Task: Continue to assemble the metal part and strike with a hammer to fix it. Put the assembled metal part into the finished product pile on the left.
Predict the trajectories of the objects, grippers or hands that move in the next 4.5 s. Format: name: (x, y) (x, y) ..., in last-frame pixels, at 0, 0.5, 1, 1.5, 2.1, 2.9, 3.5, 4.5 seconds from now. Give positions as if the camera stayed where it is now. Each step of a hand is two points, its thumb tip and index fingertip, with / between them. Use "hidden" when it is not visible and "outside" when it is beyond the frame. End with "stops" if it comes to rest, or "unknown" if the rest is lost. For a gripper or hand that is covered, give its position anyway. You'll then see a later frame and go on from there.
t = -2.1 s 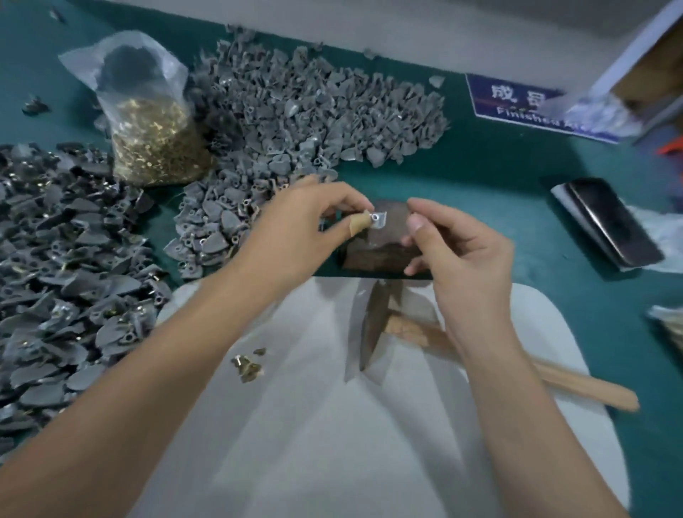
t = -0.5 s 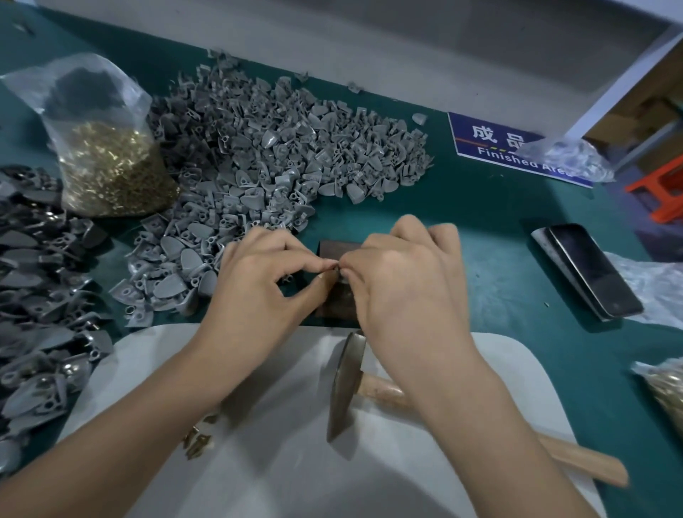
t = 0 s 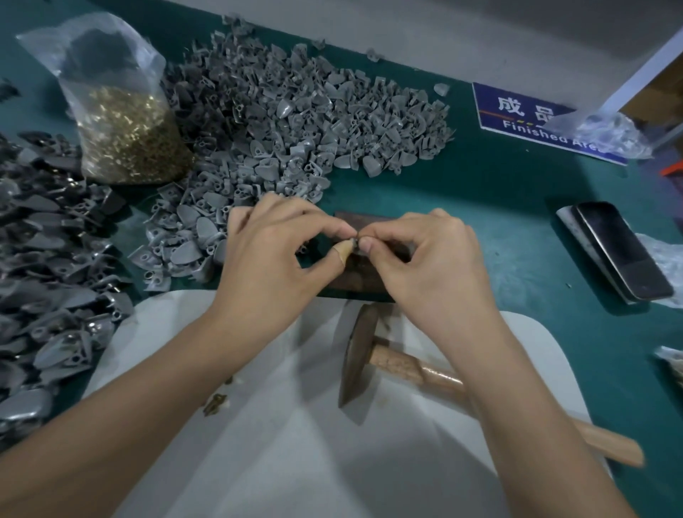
hammer with wooden handle: (427, 376) (427, 376) (428, 381) (459, 254) (429, 241) (411, 262) (405, 435) (405, 435)
small grey metal part: (355, 245) (355, 245) (361, 248) (363, 248) (364, 248) (356, 253) (370, 249) outside
left hand: (351, 243)/(354, 235) (351, 245)/(355, 236) (349, 246)/(351, 236) (353, 245)/(355, 238) (353, 245)/(352, 235) (351, 244)/(350, 234) (358, 241)/(361, 230) outside
right hand: (364, 238)/(351, 239) (361, 241)/(350, 240) (409, 377)/(412, 350) (461, 274)/(452, 287) (444, 247)/(425, 250) (425, 276)/(407, 272) (370, 362)/(373, 321) outside

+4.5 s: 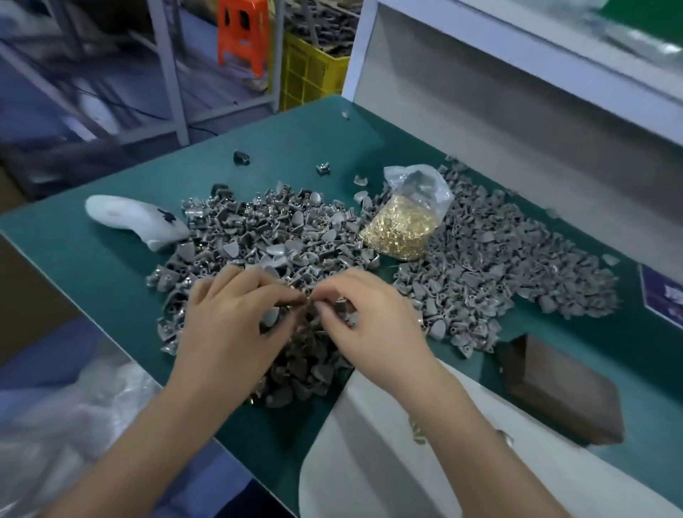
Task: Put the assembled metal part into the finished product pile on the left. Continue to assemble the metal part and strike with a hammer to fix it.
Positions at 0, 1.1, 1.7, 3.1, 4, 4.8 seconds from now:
small grey metal part: hidden hidden hidden (577, 385) (565, 386) (558, 379)
left hand: (294, 318)/(297, 301) (412, 411)/(413, 401) (426, 347)/(424, 331) (568, 386)/(592, 372) (553, 378)/(558, 370) (556, 378)/(559, 371)
right hand: (319, 303)/(313, 298) (449, 429)/(441, 415) (457, 412)/(458, 416) (591, 389)/(586, 379) (580, 386)/(587, 382) (563, 379)/(556, 379)

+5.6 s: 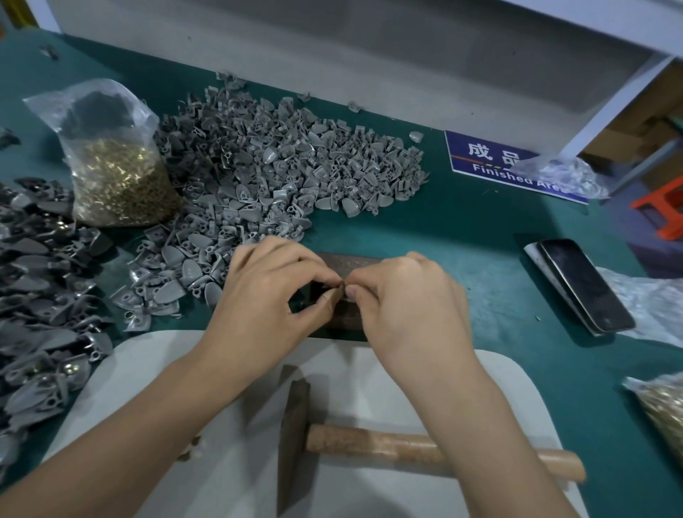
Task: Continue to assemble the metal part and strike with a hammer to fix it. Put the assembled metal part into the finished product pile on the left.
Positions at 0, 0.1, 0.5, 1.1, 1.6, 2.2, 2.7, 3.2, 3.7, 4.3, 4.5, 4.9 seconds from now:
hammer with wooden handle: (379, 444) (379, 444) (379, 444) (364, 463) (470, 324) (409, 273) (426, 280) (422, 405) (412, 422) stops
small grey metal part: (345, 290) (344, 292) (344, 292) (350, 295) (351, 293) (352, 295) (352, 295) (351, 295) (358, 286) (335, 258) (308, 253) (215, 248)
left hand: (338, 293)/(337, 284) (339, 292)/(338, 284) (340, 291)/(340, 285) (335, 293)/(336, 291) (337, 292)/(338, 290) (340, 293)/(340, 291) (340, 293)/(338, 291) (338, 290)/(339, 287) (343, 286)/(345, 279) (321, 258)/(322, 253) (294, 248)/(296, 242) (198, 244)/(200, 234)
right hand: (352, 273)/(357, 289) (353, 279)/(348, 284) (351, 285)/(347, 280) (367, 480)/(366, 444) (463, 340)/(438, 338) (413, 282)/(428, 316) (436, 292)/(440, 314) (404, 404)/(408, 383) (385, 305)/(385, 279) (345, 267)/(336, 251) (318, 261)/(310, 245) (230, 253)/(219, 237)

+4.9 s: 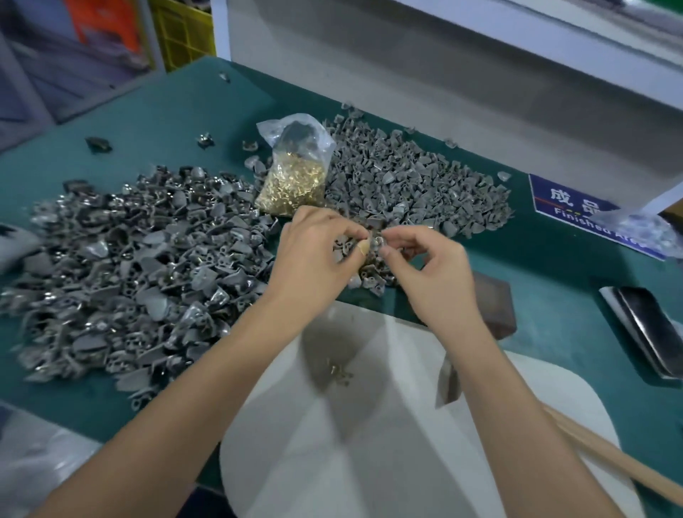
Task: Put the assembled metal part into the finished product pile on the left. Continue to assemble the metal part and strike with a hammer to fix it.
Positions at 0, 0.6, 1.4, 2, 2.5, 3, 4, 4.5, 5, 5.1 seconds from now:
small grey metal part: (376, 245) (224, 243) hidden hidden hidden hidden hidden hidden hidden hidden
small grey metal part: hidden hidden hidden hidden (305, 294) (334, 280) (448, 283) stops
left hand: (367, 240)/(366, 233) (218, 243)/(212, 236) (191, 260)/(183, 237) (311, 287)/(302, 270) (297, 279)/(304, 268) (329, 278)/(326, 273) (432, 279)/(434, 276) (437, 279)/(436, 275) (438, 282)/(441, 278) (436, 281)/(441, 277)
right hand: (385, 250)/(381, 238) (240, 246)/(230, 233) (263, 251)/(250, 241) (358, 297)/(349, 289) (356, 342)/(346, 342) (353, 380)/(344, 370) (468, 274)/(469, 259) (445, 286)/(444, 281) stops

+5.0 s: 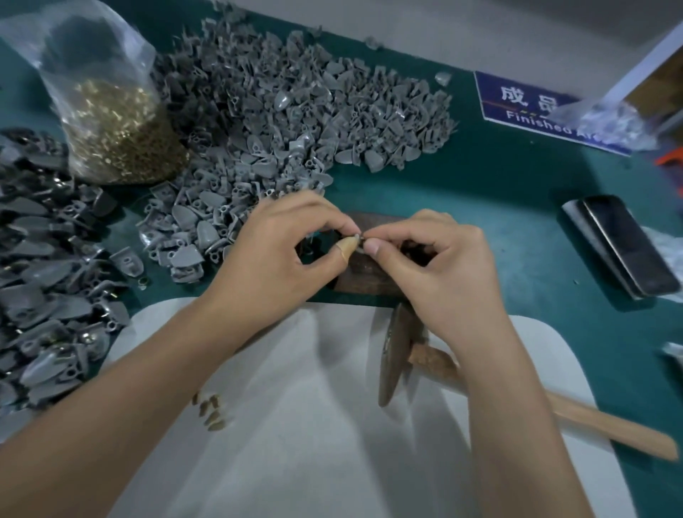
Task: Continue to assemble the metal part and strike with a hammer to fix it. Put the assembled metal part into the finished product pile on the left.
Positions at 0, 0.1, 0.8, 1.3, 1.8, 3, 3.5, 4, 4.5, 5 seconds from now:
hammer with wooden handle: (448, 370) (448, 370) (448, 370) (448, 370) (448, 370) (494, 298) (452, 209) (423, 234) (435, 251) (437, 367)
right hand: (367, 246)/(363, 241) (366, 242)/(360, 238) (361, 232)/(354, 225) (365, 238)/(368, 245) (364, 237)/(369, 246) (524, 310)/(489, 317) (452, 214)/(448, 245) (428, 238)/(439, 269) (448, 262)/(441, 276) (400, 366)/(401, 345)

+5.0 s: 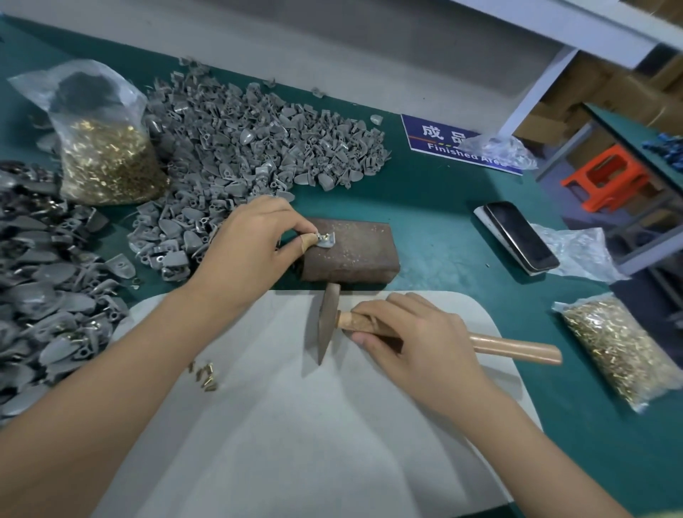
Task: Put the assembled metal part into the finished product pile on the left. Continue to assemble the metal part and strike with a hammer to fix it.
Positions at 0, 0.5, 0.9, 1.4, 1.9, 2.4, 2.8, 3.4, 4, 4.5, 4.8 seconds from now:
hammer with wooden handle: (386, 328) (369, 325) stops
small grey metal part: (326, 240) (327, 242) (318, 245) (294, 203) (195, 216) (13, 268) outside hidden hidden hidden hidden
small grey metal part: hidden hidden hidden hidden hidden hidden hidden hidden hidden (144, 264) (174, 286)
left hand: (312, 238)/(312, 232) (315, 239)/(315, 229) (310, 244)/(310, 236) (284, 204)/(284, 197) (179, 219)/(179, 217) outside outside (8, 280)/(2, 245) (136, 266)/(108, 251) (139, 254)/(137, 249) (163, 276)/(171, 278)
right hand: (357, 329)/(358, 314) (347, 265)/(346, 258) (326, 245)/(322, 245) (307, 201)/(299, 201) (208, 206)/(202, 211) (34, 258)/(17, 256) outside (46, 237)/(31, 240) (197, 259)/(192, 262) (199, 313)/(190, 317) (210, 409)/(198, 365)

